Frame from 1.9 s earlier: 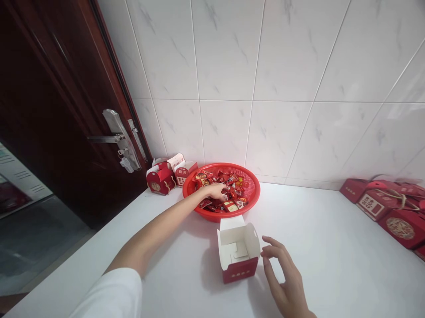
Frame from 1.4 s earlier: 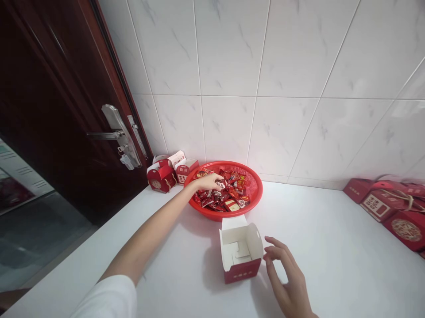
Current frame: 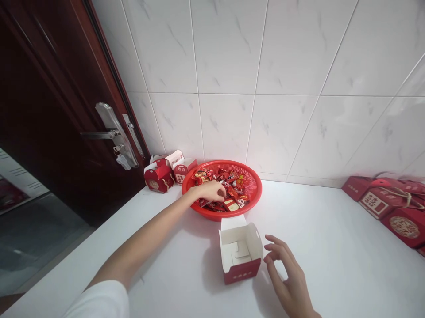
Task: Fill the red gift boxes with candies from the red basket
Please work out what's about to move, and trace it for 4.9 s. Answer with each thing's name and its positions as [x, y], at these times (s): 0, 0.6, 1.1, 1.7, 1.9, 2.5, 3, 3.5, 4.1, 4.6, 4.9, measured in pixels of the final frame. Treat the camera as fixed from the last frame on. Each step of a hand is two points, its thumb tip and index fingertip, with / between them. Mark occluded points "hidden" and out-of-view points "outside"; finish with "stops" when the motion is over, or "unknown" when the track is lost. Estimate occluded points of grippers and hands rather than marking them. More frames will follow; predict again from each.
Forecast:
red candy packet with dark picture: hidden hidden hidden [222, 186] [225, 187] [240, 188] [237, 184] [238, 183] [235, 186] stops
left hand: [221, 200]/[225, 201] [225, 213]/[218, 209] [216, 200]/[227, 196] [222, 193]/[228, 184] [226, 191]/[230, 180] [243, 196]/[243, 186] [236, 190]/[234, 176] [236, 188]/[235, 176] [233, 189]/[232, 178] stops
right hand: [269, 258]/[265, 254] [270, 256]/[265, 254] [271, 257]/[265, 254] [270, 257]/[265, 256] [271, 255]/[266, 252] [240, 191]/[241, 188] [238, 185]/[240, 180] [241, 185]/[241, 185] [237, 187]/[239, 186] stops

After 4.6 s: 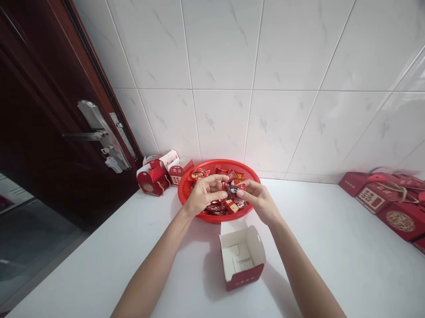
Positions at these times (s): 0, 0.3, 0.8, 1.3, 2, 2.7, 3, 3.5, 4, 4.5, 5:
red candy packet with dark picture: [232, 190] [232, 187] [237, 190] [241, 192] [239, 192] [237, 195] [234, 201] [236, 199] [238, 193] [240, 193] [242, 191]
left hand: [230, 195]/[229, 181] [229, 193]/[230, 181] [222, 190]/[222, 187] [226, 204]/[237, 202] [235, 190]/[242, 187] [207, 185]/[209, 182] [209, 185]/[209, 182] [218, 179]/[218, 175] [199, 195]/[201, 195] [214, 198]/[206, 195] [215, 207]/[210, 200]
right hand: [237, 191]/[238, 191] [235, 190]/[236, 191] [237, 187]/[238, 191] [241, 188]/[241, 191] [238, 190]/[239, 186] [238, 193]/[242, 193] [235, 199]/[236, 198] [236, 196]/[235, 196] [240, 189]/[239, 189] [241, 188]/[241, 188] [244, 187]/[244, 187]

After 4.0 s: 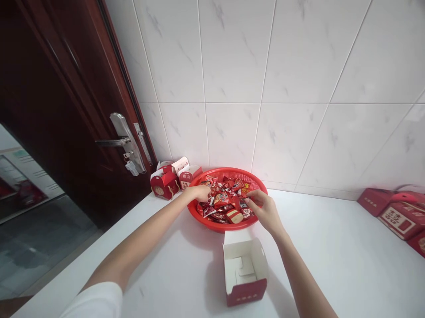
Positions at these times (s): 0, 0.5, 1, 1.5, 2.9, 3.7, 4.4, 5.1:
red candy packet with dark picture: [244, 202] [246, 203] [249, 200] stops
left hand: [206, 201]/[208, 201] [221, 206]/[213, 202] [221, 215]/[217, 208] [226, 209]/[227, 209] [226, 195]/[234, 196] [224, 208]/[229, 204] [225, 202]/[227, 202] [220, 210]/[225, 204]
right hand: [246, 198]/[246, 198] [247, 198]/[248, 198] [250, 196]/[251, 196] [252, 196]/[253, 196] [253, 195]/[255, 195] [252, 196]/[253, 196] stops

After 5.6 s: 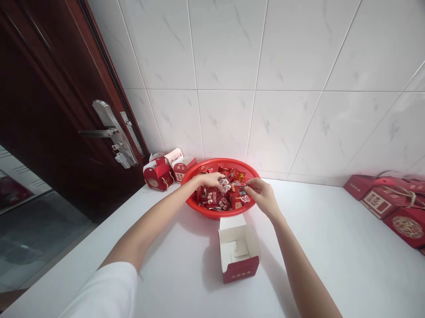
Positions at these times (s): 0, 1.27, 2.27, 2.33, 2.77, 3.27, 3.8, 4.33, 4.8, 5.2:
red candy packet with dark picture: [243, 190] [244, 189] [252, 182] [253, 181] [252, 180] [253, 180] [253, 180] [252, 181] [248, 184] [247, 185]
right hand: [244, 186]/[245, 186] [243, 186]/[245, 185] [253, 177]/[256, 179] [253, 179]/[257, 179] [250, 182]/[252, 177] [252, 181]/[253, 177] [253, 179]/[253, 177] [252, 181]/[251, 178] [248, 185]/[249, 180] [246, 186]/[246, 181]

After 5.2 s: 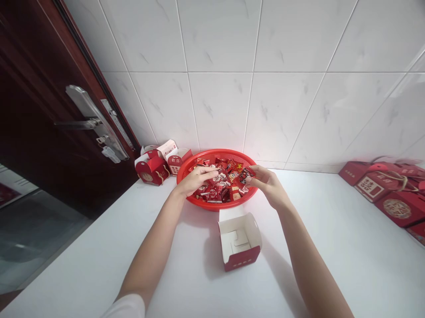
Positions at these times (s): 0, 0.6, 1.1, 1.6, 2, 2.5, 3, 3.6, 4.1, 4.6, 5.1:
red candy packet with dark picture: [246, 176] [253, 174] [254, 177] [252, 199] [246, 222] [239, 227] [232, 248] stops
slim dark red candy: hidden hidden hidden hidden hidden hidden hidden hidden [216, 173] [233, 172] [236, 170]
left hand: [220, 174]/[221, 173] [216, 173]/[214, 174] [225, 187]/[226, 190] [233, 234]/[228, 239] [231, 235]/[225, 240] [206, 186]/[210, 183] [200, 173]/[205, 173] [209, 186]/[219, 183] [219, 178]/[220, 176] [230, 172]/[228, 172] [228, 163]/[230, 162]
right hand: [245, 178]/[245, 172] [252, 175]/[253, 171] [255, 180]/[254, 173] [256, 199]/[249, 183] [251, 223]/[249, 220] [246, 226]/[238, 224] [244, 225]/[231, 222] [249, 212]/[244, 209] [249, 210]/[243, 210] [236, 177]/[238, 167] [229, 177]/[232, 173]

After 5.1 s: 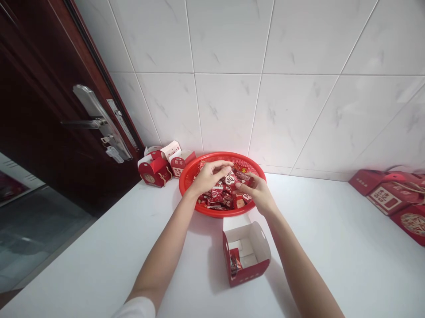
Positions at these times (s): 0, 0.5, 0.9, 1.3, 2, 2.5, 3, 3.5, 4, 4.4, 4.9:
slim dark red candy: [242, 176] [245, 178] [251, 178] [256, 178] [247, 178] [250, 177] hidden hidden hidden hidden hidden
red and white candy packet: hidden [216, 185] [219, 189] [224, 185] [237, 179] [241, 177] [241, 176] [244, 177] [244, 174] [252, 172] [256, 170]
small red candy with white print: hidden hidden hidden hidden hidden hidden [221, 178] [225, 184] [237, 177] [249, 177] [253, 176]
left hand: [233, 168]/[235, 166] [217, 192]/[223, 182] [217, 195]/[222, 190] [229, 177]/[211, 183] [227, 170]/[221, 182] [210, 202]/[213, 196] [224, 174]/[222, 180] [229, 188]/[215, 188] [243, 181]/[239, 180] [237, 188]/[243, 183] [236, 184]/[225, 187]
right hand: [234, 183]/[237, 178] [237, 181]/[239, 176] [244, 181]/[247, 180] [247, 181]/[251, 182] [239, 178]/[239, 179] [245, 173]/[245, 175] [244, 174]/[244, 177] [245, 175]/[244, 175] [243, 177]/[241, 175] [248, 175]/[251, 175] [255, 171]/[256, 171]

